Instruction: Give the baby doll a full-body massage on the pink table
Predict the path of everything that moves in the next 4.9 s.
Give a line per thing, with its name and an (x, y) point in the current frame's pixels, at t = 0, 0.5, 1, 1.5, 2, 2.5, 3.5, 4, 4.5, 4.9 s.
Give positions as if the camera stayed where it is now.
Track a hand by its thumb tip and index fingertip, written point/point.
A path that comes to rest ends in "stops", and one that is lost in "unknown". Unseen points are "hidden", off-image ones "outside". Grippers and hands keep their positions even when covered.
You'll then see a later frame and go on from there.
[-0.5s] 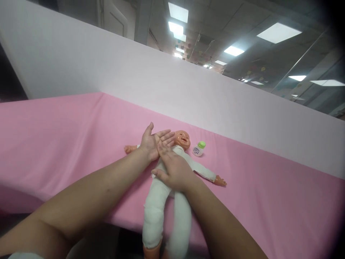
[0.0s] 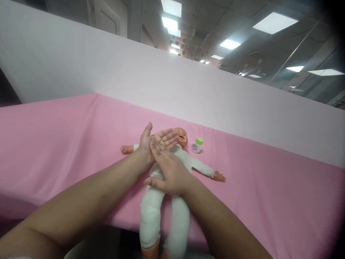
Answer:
baby doll in white outfit: (169, 175) (169, 175) (169, 175) (169, 175) (169, 175) (170, 169) (172, 169) (173, 171) (172, 169) (172, 168)
left hand: (153, 122)/(173, 129) (147, 119)/(166, 127) (153, 122)/(175, 131) (143, 119)/(161, 125) (155, 122)/(173, 129) (169, 148)/(169, 149) (167, 160)/(175, 156) (180, 186)/(191, 167) (170, 152)/(171, 146) (169, 152)/(171, 146)
right hand: (143, 183)/(150, 142) (148, 172)/(153, 143) (142, 182)/(153, 141) (146, 173)/(148, 149) (149, 166)/(156, 138) (175, 178)/(169, 168) (187, 156)/(181, 149) (184, 161)/(180, 152) unknown

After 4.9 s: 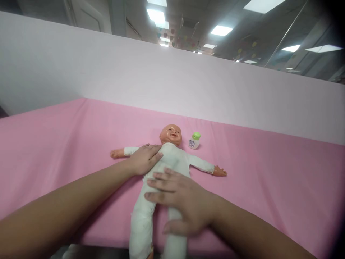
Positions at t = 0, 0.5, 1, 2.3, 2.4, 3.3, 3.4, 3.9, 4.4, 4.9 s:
left hand: (163, 154)/(166, 146) (164, 156)/(165, 146) (178, 195)/(191, 178) (163, 152)/(164, 145) (163, 154)/(165, 147) (170, 161)/(171, 146) (166, 156)/(167, 145) (161, 151)/(164, 149) (160, 151)/(163, 148) (178, 221)/(195, 202)
right hand: (162, 236)/(147, 198) (182, 157)/(177, 148) (184, 164)/(174, 152) (180, 161)/(176, 150) (184, 157)/(179, 152) (183, 160)/(177, 156) (184, 159)/(177, 156) (162, 221)/(149, 201) (181, 160)/(176, 149) (182, 158)/(178, 156)

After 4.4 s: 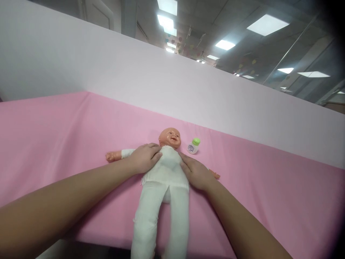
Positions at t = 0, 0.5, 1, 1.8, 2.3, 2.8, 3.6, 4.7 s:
left hand: (162, 153)/(164, 150) (179, 221)/(196, 205) (171, 174)/(177, 158) (139, 154)/(140, 143) (137, 146)/(128, 140) (136, 141)/(130, 133) (132, 138)/(130, 132) (130, 136)/(126, 136)
right hand: (181, 163)/(177, 152) (183, 161)/(178, 159) (183, 162)/(178, 156) (193, 167)/(197, 155) (204, 159)/(200, 163) (204, 172)/(212, 173) (211, 162)/(210, 158) (212, 163)/(211, 161)

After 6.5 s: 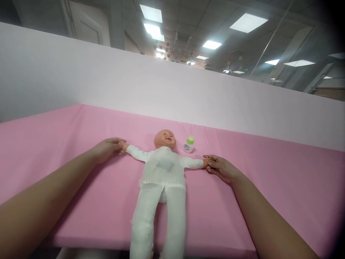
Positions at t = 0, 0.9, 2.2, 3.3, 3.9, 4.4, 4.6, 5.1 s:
right hand: (208, 162)/(205, 157) (208, 159)/(207, 159) (207, 163)/(208, 161) (209, 159)/(211, 163) (209, 161)/(207, 157) (208, 157)/(210, 160) (210, 154)/(207, 158) (208, 161)/(205, 156)

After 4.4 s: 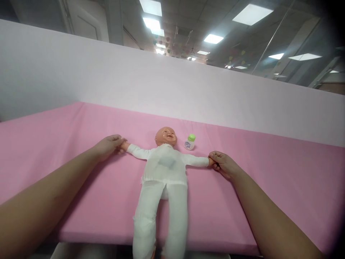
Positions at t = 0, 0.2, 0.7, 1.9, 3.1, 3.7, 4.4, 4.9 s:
left hand: (127, 139)/(125, 142) (127, 140)/(126, 141) (126, 143)/(127, 140) (134, 143)/(131, 138) (137, 142)/(135, 142) (152, 174)/(165, 170) (141, 144)/(138, 145) (152, 171)/(160, 164)
right hand: (209, 154)/(211, 157) (211, 152)/(208, 155) (209, 158)/(207, 153) (206, 149)/(207, 147) (201, 151)/(204, 150) (183, 177)/(174, 173) (199, 151)/(202, 148) (186, 172)/(178, 165)

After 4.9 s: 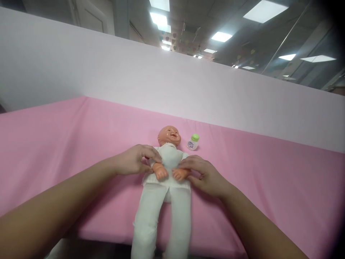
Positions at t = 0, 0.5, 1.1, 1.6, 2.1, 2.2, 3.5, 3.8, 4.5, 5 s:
left hand: (153, 171)/(162, 163) (152, 166)/(161, 158) (139, 138)/(138, 137) (153, 170)/(164, 165) (144, 139)/(143, 142) (141, 137)/(139, 141) (147, 141)/(147, 142) (140, 141)/(137, 139) (152, 172)/(161, 163) (141, 139)/(139, 140)
right hand: (189, 174)/(181, 166) (201, 151)/(202, 142) (203, 152)/(204, 147) (188, 178)/(184, 170) (208, 146)/(206, 141) (208, 147)/(209, 147) (200, 147)/(202, 140) (204, 153)/(207, 151) (184, 176)/(179, 163) (205, 150)/(205, 147)

